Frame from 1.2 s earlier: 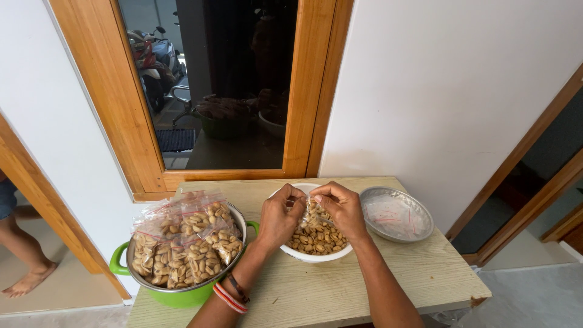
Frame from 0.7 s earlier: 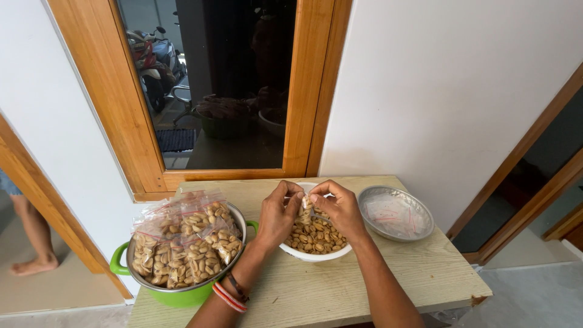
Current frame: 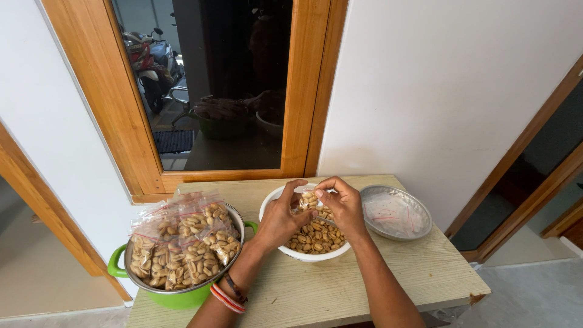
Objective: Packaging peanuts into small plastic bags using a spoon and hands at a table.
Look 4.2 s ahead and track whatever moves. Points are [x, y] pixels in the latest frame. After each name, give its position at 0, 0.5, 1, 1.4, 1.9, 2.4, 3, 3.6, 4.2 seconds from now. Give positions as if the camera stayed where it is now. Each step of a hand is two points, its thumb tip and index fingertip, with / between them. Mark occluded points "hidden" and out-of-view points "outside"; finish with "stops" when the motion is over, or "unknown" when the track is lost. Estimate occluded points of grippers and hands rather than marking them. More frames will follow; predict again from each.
left hand: [314, 216]/[305, 183] [315, 216]/[309, 193] [314, 207]/[312, 196] [311, 208]/[309, 198] [311, 208]/[309, 197] [310, 206]/[308, 196] [312, 205]/[310, 198] [307, 201]/[305, 195] [312, 202]/[308, 193]
right hand: [316, 190]/[315, 188] [309, 195]/[310, 183] [312, 191]/[312, 183] [312, 193]/[310, 186] [314, 190]/[310, 182] [316, 188]/[313, 182] [318, 187]/[318, 181] [335, 177]/[327, 181] [315, 192]/[323, 175]

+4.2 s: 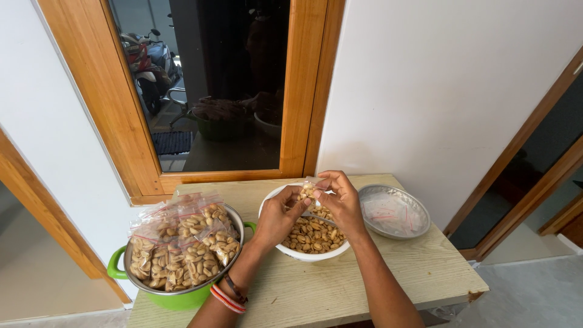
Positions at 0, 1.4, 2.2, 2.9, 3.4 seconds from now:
left hand: [310, 201]/[307, 193] [298, 198]/[302, 195] [300, 196]/[302, 195] [310, 202]/[306, 191] [305, 199]/[307, 193]
right hand: [313, 192]/[320, 174] [305, 198]/[305, 190] [310, 191]/[306, 191] [308, 194]/[310, 184] [312, 193]/[311, 185]

